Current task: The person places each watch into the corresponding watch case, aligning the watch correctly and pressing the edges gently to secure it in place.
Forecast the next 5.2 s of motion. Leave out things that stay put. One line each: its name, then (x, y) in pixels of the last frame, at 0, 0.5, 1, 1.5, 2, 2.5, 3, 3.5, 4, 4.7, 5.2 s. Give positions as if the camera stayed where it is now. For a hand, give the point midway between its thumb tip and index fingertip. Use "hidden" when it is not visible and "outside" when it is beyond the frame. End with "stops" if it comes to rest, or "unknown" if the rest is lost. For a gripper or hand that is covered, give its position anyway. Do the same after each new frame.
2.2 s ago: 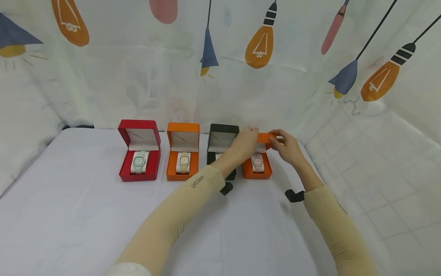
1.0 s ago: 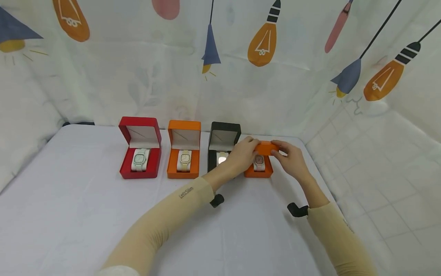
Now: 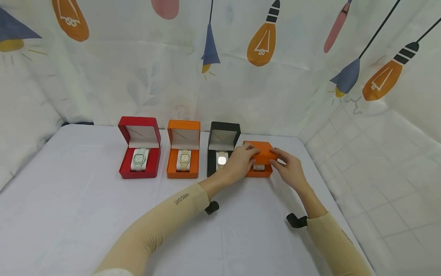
left hand: (253, 156) (252, 162) (250, 166) (249, 166) (242, 155) (228, 133) (220, 122) (216, 121) (215, 124) (215, 128) (215, 133)
right hand: (265, 156) (264, 162) (264, 165) (263, 162) (258, 147) (243, 133) (235, 126) (230, 125) (228, 127) (228, 131) (228, 136)

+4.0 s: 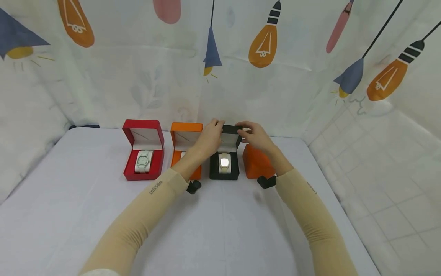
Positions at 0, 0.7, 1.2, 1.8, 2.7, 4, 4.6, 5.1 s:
left hand: (217, 126) (217, 130) (217, 134) (216, 141) (217, 150) (214, 166) (203, 155) (179, 131)
right hand: (230, 128) (230, 132) (230, 137) (230, 143) (230, 150) (228, 165) (219, 148) (204, 134)

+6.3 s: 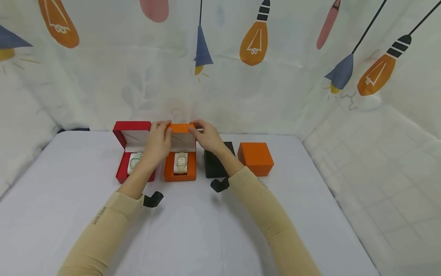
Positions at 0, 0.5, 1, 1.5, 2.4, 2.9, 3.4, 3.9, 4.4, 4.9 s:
left hand: (163, 125) (163, 128) (163, 134) (163, 140) (163, 148) (163, 152) (163, 157) (163, 162) (164, 165) (147, 148)
right hand: (181, 126) (181, 128) (180, 134) (180, 139) (179, 147) (179, 151) (179, 157) (179, 163) (178, 166) (170, 152)

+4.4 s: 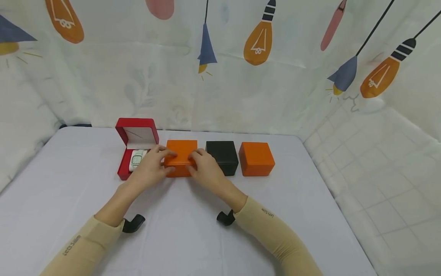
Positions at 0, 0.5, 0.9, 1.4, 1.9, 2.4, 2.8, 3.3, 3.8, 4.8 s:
left hand: (166, 163) (150, 146) (128, 130) (120, 123) (112, 117) (111, 118) (112, 118) (112, 121) (113, 125) (113, 133)
right hand: (180, 164) (173, 150) (166, 140) (152, 131) (147, 124) (142, 126) (138, 123) (136, 125) (135, 129) (133, 136)

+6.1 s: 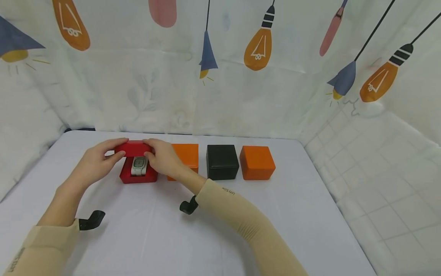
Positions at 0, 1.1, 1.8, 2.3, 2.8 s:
left hand: (116, 146) (121, 160) (123, 167) (125, 166) (120, 163)
right hand: (133, 147) (134, 160) (136, 174) (140, 180) (162, 175)

